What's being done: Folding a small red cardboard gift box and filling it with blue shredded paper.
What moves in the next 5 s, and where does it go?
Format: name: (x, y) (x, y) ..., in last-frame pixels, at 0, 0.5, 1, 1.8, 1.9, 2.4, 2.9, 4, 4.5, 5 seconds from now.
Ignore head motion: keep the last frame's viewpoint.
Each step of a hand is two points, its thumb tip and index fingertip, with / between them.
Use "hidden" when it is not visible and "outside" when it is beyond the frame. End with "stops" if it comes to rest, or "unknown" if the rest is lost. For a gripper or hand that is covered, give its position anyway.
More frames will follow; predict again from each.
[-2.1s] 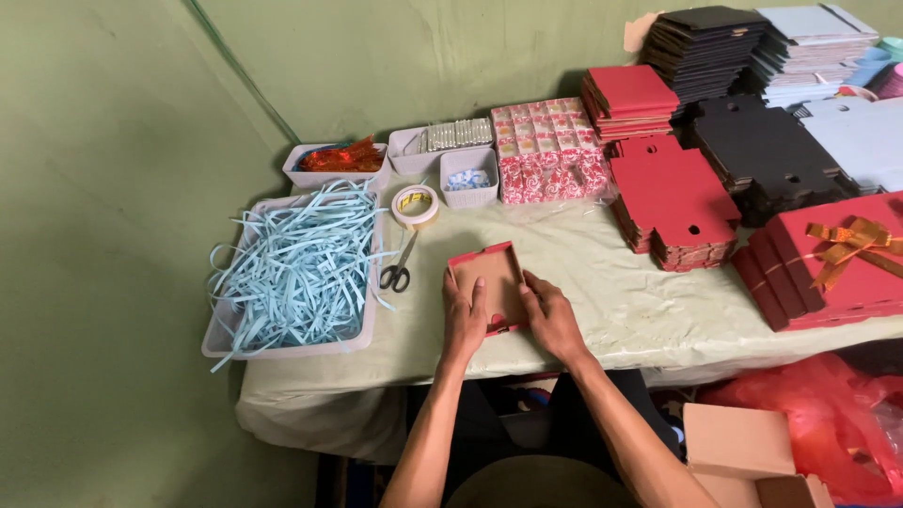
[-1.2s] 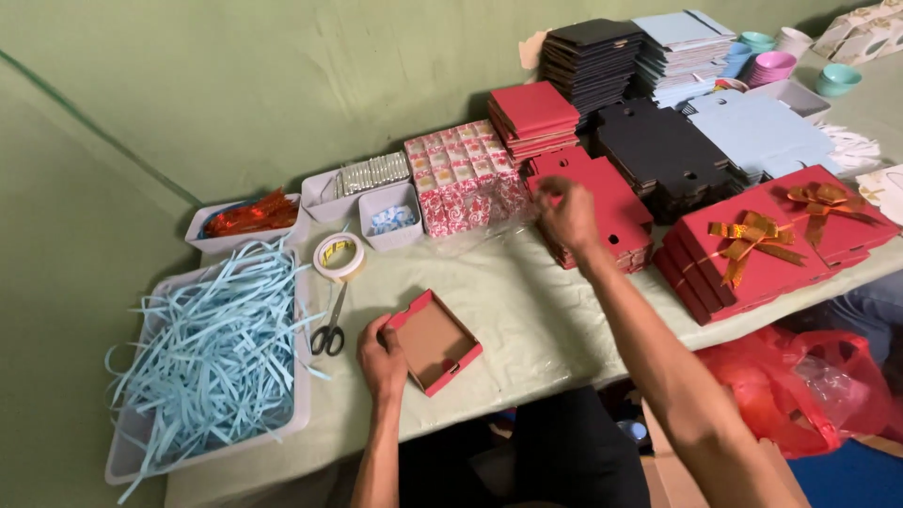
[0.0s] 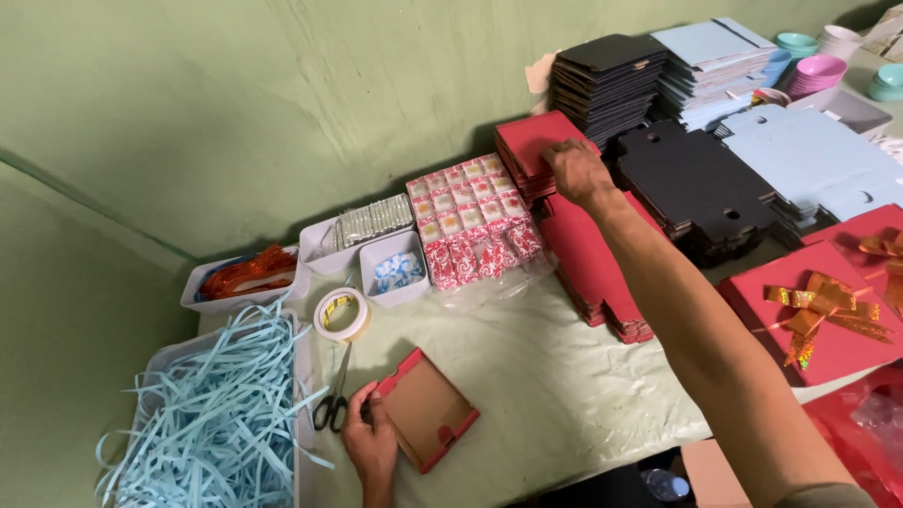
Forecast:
small red cardboard tray with brown inside: (425, 409) (413, 412) (445, 337) (432, 319) stops
red cardboard box sleeve: (543, 141) hidden (514, 370) (489, 422) (488, 442) (505, 431) (498, 430) (518, 438) (503, 441) (504, 434)
left hand: (373, 396)/(376, 385) (366, 388)/(372, 378) (438, 313)/(425, 296) (523, 294)/(499, 266) (528, 294)/(506, 266) (525, 291)/(507, 269) (515, 292)/(497, 267) (534, 279)/(515, 247) (514, 286)/(509, 250) (504, 283)/(507, 252)
right hand: (564, 162)/(547, 162) (584, 183)/(578, 174) (553, 301)/(557, 286) (540, 280)/(536, 280) (524, 270)/(524, 269) (512, 272)/(515, 269) (512, 275)/(512, 266) (525, 274)/(512, 250) (529, 278)/(512, 258) (524, 281)/(508, 261)

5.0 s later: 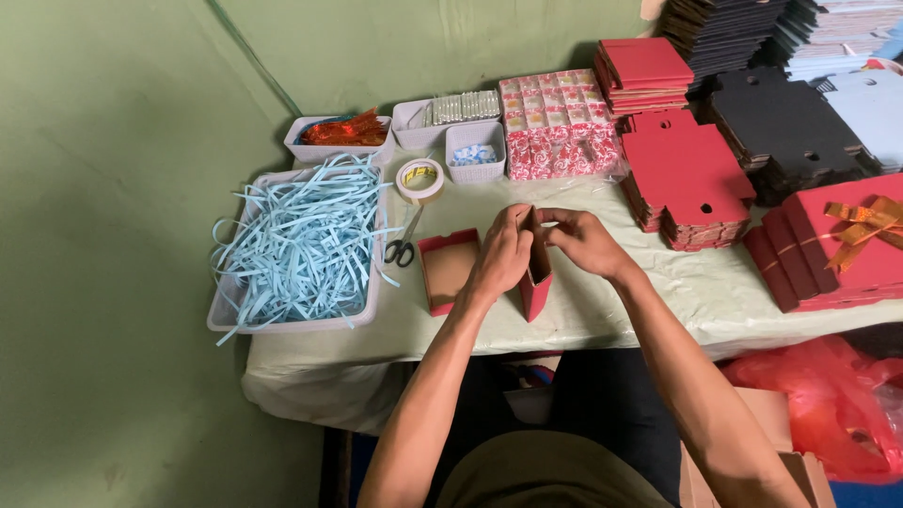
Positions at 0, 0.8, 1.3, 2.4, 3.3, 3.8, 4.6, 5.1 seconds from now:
red cardboard box sleeve: (535, 264) (534, 258) (526, 258) (535, 260) (528, 258) (528, 242) (530, 244) (536, 247)
left hand: (523, 236)/(527, 207) (524, 235)/(531, 205) (510, 231)/(516, 218) (496, 217)/(522, 215) (486, 246)/(494, 228) (512, 258)/(495, 244) (546, 259)/(506, 243) (562, 267)/(522, 249)
right hand: (544, 234)/(528, 215) (513, 309)/(525, 282) (517, 304)/(532, 303) (527, 292)/(564, 261) (536, 286)/(573, 252) (567, 246)/(567, 233) (553, 243)/(561, 239) (567, 252)/(578, 249)

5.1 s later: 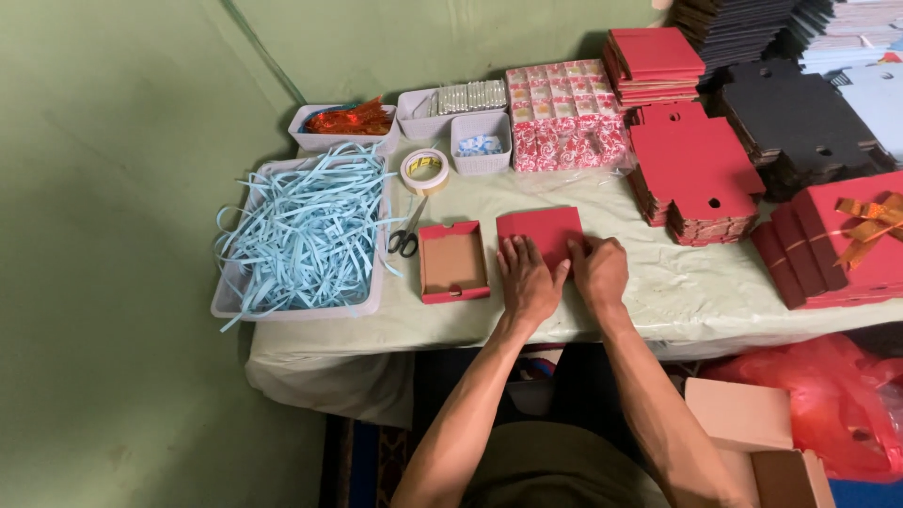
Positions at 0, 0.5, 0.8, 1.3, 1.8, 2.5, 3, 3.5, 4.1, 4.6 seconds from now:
small red cardboard tray with brown inside: (453, 261) (453, 261) (453, 261) (453, 261) (456, 261) (477, 317) (546, 326) (561, 310) (570, 298) (571, 290)
red cardboard box sleeve: (542, 240) (539, 241) (532, 235) stops
left hand: (569, 261)/(528, 241) (569, 261)/(525, 239) (536, 244)/(496, 233) (532, 239)/(488, 229) (438, 236)/(438, 210) (445, 281)/(448, 291) (515, 307)/(510, 302) (527, 262)/(533, 254) (532, 252)/(529, 264) (542, 250)/(538, 265)
right hand: (573, 245)/(584, 243) (571, 244)/(583, 240) (560, 236)/(568, 228) (554, 232)/(563, 222) (537, 287)/(549, 277) (486, 362)/(505, 325) (530, 377)/(566, 295) (559, 362)/(587, 282) (562, 348)/(592, 271) (557, 333)/(600, 264)

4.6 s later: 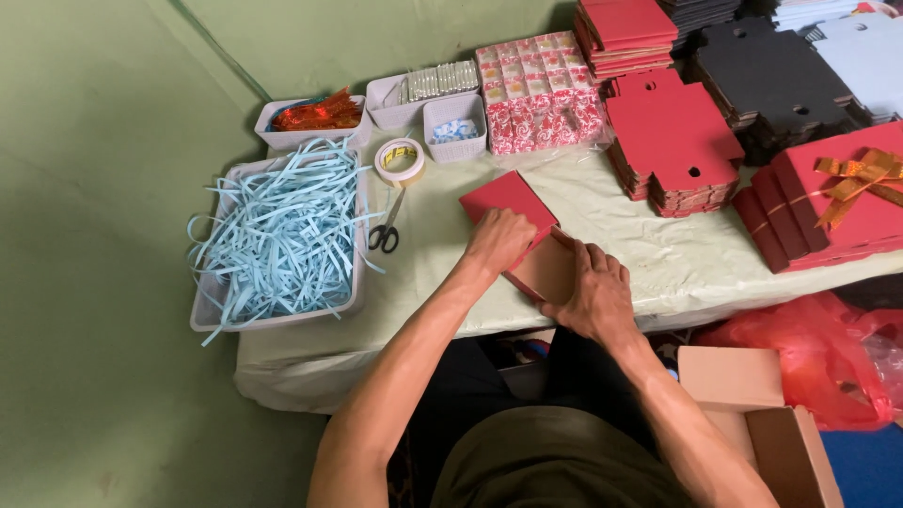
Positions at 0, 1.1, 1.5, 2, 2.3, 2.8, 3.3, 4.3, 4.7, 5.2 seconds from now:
small red cardboard tray with brown inside: (552, 271) (575, 262) (572, 262) (567, 265) (565, 262) (565, 264) (560, 268) stops
red cardboard box sleeve: (508, 213) (509, 212) (497, 235) (486, 257) stops
left hand: (521, 233)/(519, 248) (493, 240)/(551, 202) (498, 286)/(527, 218) (503, 312)/(510, 230) stops
right hand: (541, 316)/(580, 243) (561, 298)/(569, 221) (561, 299)/(564, 226) (554, 302)/(550, 232) (556, 301)/(556, 231) (553, 305)/(560, 234) (546, 309)/(550, 239) (535, 245)/(531, 237) stops

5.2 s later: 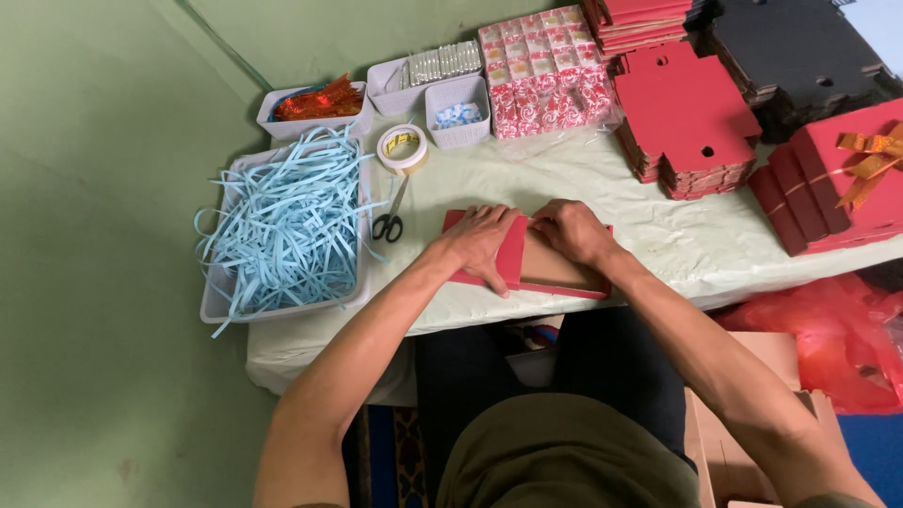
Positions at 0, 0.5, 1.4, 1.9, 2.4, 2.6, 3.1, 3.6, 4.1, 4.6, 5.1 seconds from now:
small red cardboard tray with brown inside: (563, 258) (563, 258) (556, 255) (549, 255) (506, 278) stops
red cardboard box sleeve: (485, 248) (482, 250) (478, 247) (479, 245) (479, 211) (493, 205) (496, 203) (497, 203) (491, 210) stops
left hand: (506, 300)/(518, 215) (482, 210)/(449, 187) (473, 233)/(441, 207) (473, 234)/(441, 207) (473, 197)/(423, 187) (495, 190)/(446, 176) (476, 243)/(478, 244) (470, 251)/(480, 267) (462, 256)/(448, 245) (464, 266)/(466, 266) (482, 267)/(477, 263)
right hand: (538, 226)/(533, 222) (603, 216)/(606, 204) (576, 223)/(579, 210) (571, 222)/(574, 210) (541, 288)/(553, 270) (528, 290)/(545, 268) (530, 247)/(548, 218) (542, 232)/(539, 226) (514, 223)/(528, 198) (291, 276)/(282, 271) (281, 301)/(288, 289)

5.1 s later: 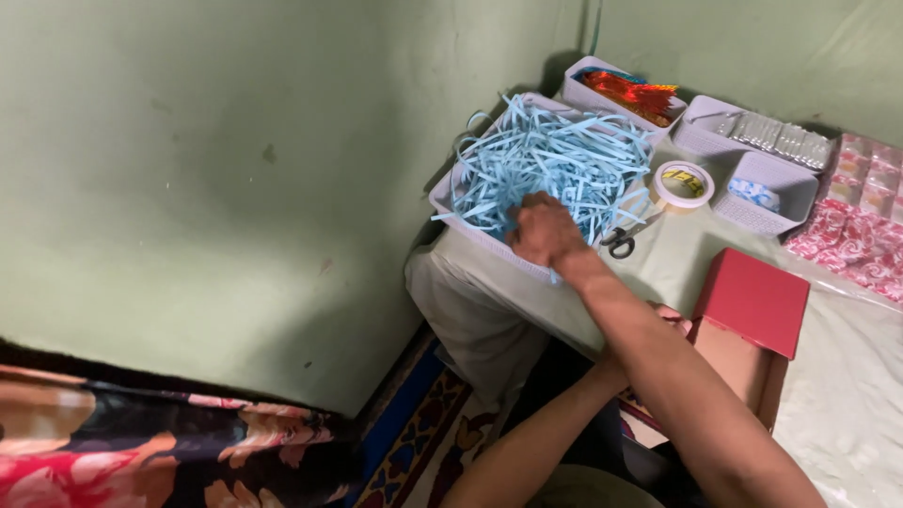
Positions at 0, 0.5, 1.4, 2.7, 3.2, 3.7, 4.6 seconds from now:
bunch of blue shredded paper strips: hidden hidden (529, 211) (664, 113) (753, 88) (828, 89) outside
left hand: (667, 336)/(663, 328) (671, 344)/(670, 330) (659, 340)/(661, 339) (656, 271)/(671, 275) (597, 168)/(614, 157) (641, 136)/(663, 122) (764, 244)/(762, 250)
right hand: (508, 231)/(514, 224) (522, 215)/(523, 219) (517, 220)/(527, 219) (654, 115)/(661, 125) (755, 74)/(765, 98) (869, 46)/(888, 53) outside

